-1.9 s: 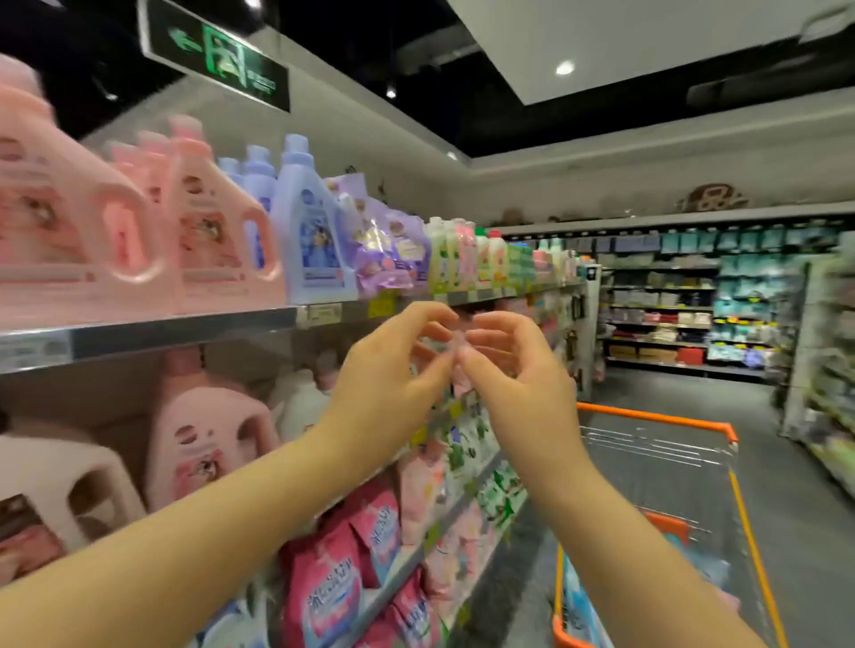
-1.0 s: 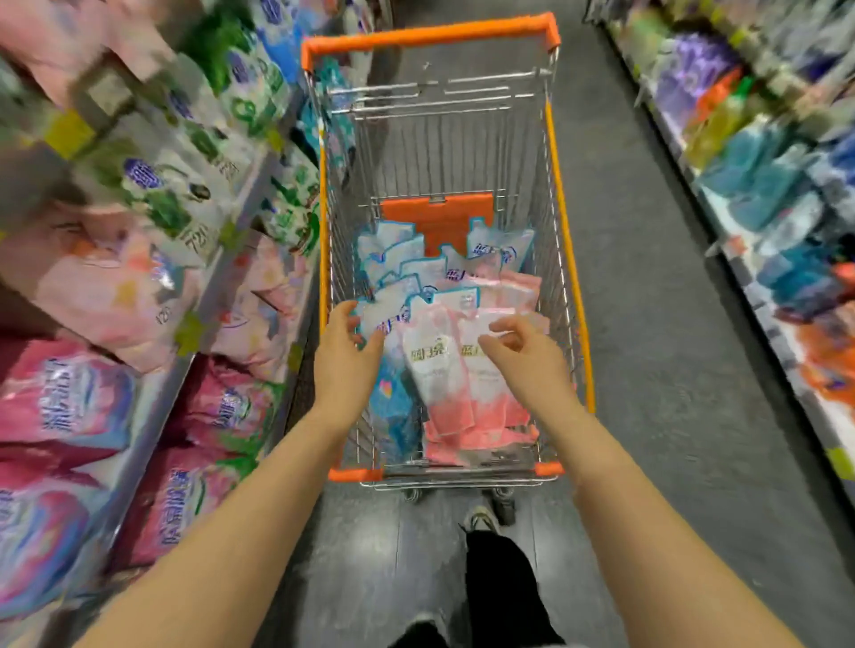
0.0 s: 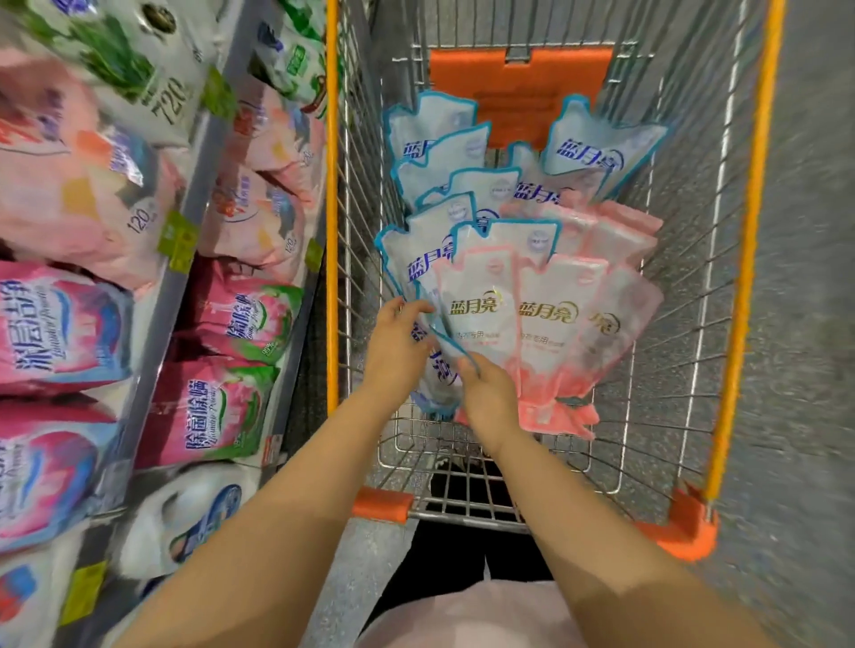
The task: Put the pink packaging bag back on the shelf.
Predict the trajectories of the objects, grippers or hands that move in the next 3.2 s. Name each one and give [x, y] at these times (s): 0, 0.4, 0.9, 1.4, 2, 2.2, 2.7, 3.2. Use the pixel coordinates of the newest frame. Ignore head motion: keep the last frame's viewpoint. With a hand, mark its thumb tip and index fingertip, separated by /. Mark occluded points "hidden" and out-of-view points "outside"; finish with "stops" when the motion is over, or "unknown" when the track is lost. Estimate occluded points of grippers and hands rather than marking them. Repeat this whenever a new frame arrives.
blue-edged white detergent pouch: [438, 367] [434, 339] hidden hidden hidden hidden hidden hidden
left hand: [428, 335]/[429, 305] [403, 265]/[364, 239] unknown
right hand: [462, 354]/[449, 352] [460, 311]/[444, 341] unknown

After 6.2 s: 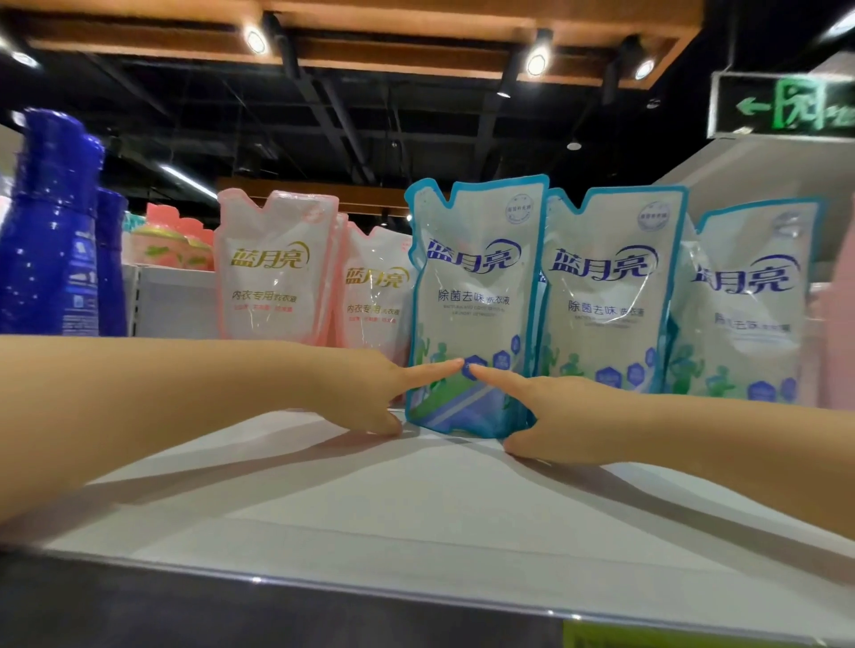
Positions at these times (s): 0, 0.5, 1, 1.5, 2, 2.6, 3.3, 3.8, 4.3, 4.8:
right hand: [501, 432]/[458, 356] [489, 437]/[464, 354] [531, 430]/[489, 368] [686, 505]/[582, 378] unknown

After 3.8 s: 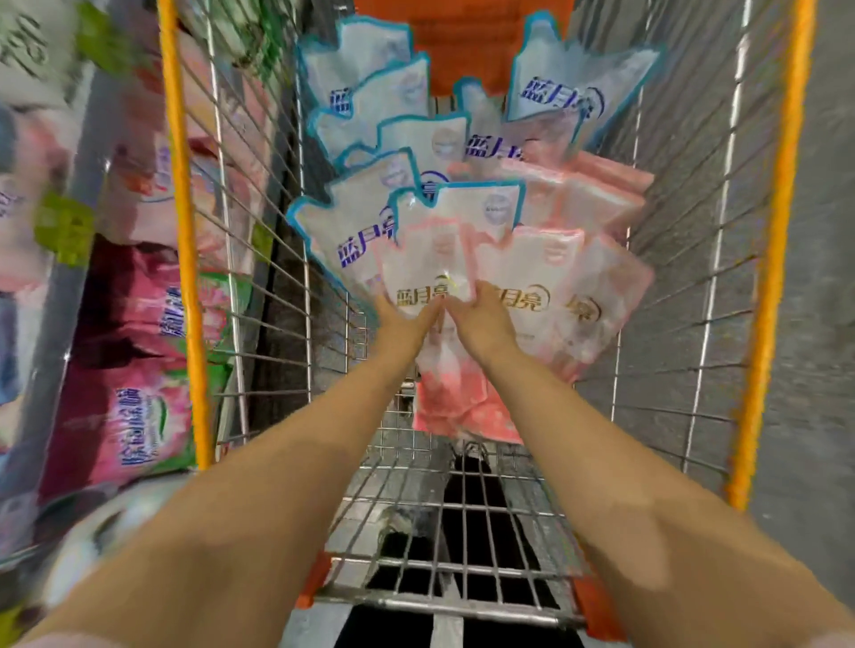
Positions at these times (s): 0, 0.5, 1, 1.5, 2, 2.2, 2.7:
pink and white detergent pouch: [434, 310] [431, 337] outside hidden hidden hidden hidden
left hand: [450, 301]/[392, 283] [430, 314]/[407, 323] [12, 604]/[13, 520] unknown
right hand: [446, 292]/[461, 285] [464, 300]/[454, 329] unknown

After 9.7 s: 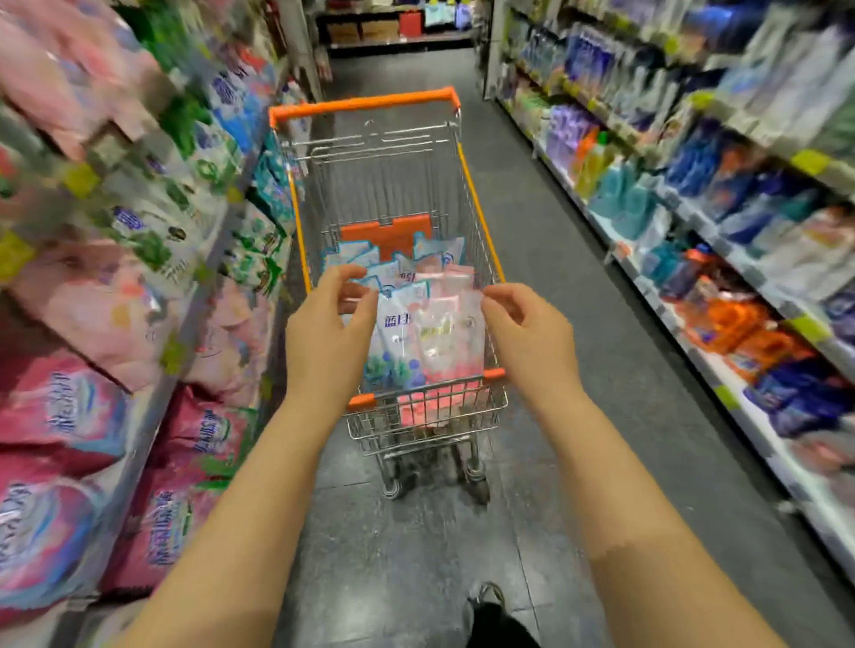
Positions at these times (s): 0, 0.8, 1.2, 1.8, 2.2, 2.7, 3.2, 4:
pink and white detergent pouch: [438, 347] [437, 338] [439, 355] [437, 328] [429, 250] [375, 62] hidden hidden
left hand: [369, 293]/[367, 272] [436, 333]/[402, 322] [439, 357]/[416, 359] [446, 327]/[437, 326] [440, 257]/[427, 250] [426, 104]/[371, 91] unknown
right hand: [483, 300]/[475, 290] [446, 337]/[465, 322] [436, 361]/[464, 348] [432, 332]/[446, 324] [426, 276]/[437, 261] [376, 133]/[400, 53] unknown

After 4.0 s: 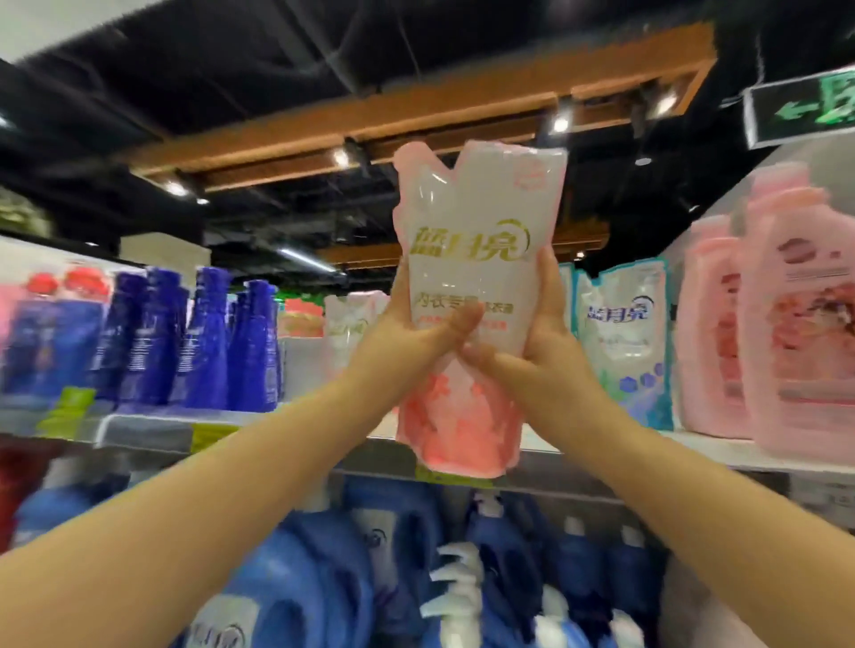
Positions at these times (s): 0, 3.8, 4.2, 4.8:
pink and white detergent pouch: [470, 310] [318, 353] [325, 353] [310, 350]
right hand: [458, 341]/[535, 231] [315, 399]/[329, 390] [319, 400]/[333, 389] [315, 372]/[346, 351]

